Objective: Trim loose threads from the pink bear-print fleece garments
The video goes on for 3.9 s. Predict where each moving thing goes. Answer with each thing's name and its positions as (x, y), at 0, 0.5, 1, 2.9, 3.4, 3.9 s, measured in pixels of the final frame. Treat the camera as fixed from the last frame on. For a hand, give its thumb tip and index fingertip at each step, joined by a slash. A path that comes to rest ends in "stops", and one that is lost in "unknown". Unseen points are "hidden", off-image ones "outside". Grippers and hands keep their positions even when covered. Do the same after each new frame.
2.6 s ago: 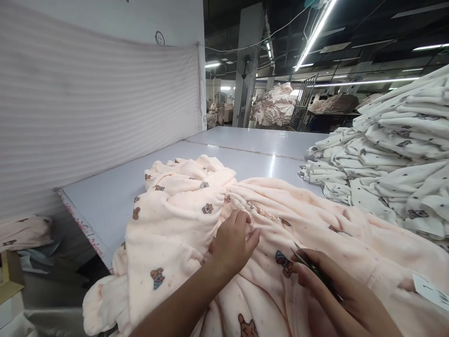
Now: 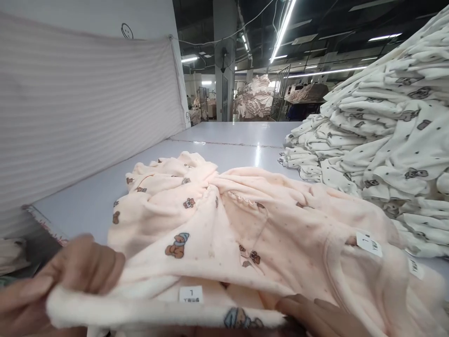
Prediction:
thread snips: hidden hidden (316, 232) hidden hidden (257, 261)
pink bear-print fleece garment: hidden (223, 286) (153, 269) (139, 247) hidden hidden
pink bear-print fleece garment: (302, 248) (302, 248) (270, 256) (221, 259) (179, 256) (131, 253)
pink bear-print fleece garment: hidden hidden hidden (282, 228) (282, 228) (259, 237)

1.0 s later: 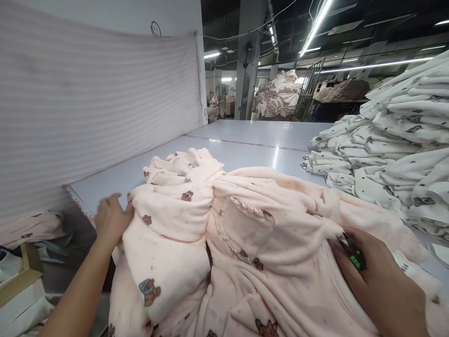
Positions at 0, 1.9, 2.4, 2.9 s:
thread snips: (350, 250) hidden hidden (275, 270)
pink bear-print fleece garment: (168, 257) (161, 235) hidden hidden
pink bear-print fleece garment: (288, 267) (234, 260) (194, 250) (151, 239)
pink bear-print fleece garment: hidden (310, 239) (310, 239) (278, 244)
left hand: (135, 201)/(126, 195) (284, 308)/(298, 304) unknown

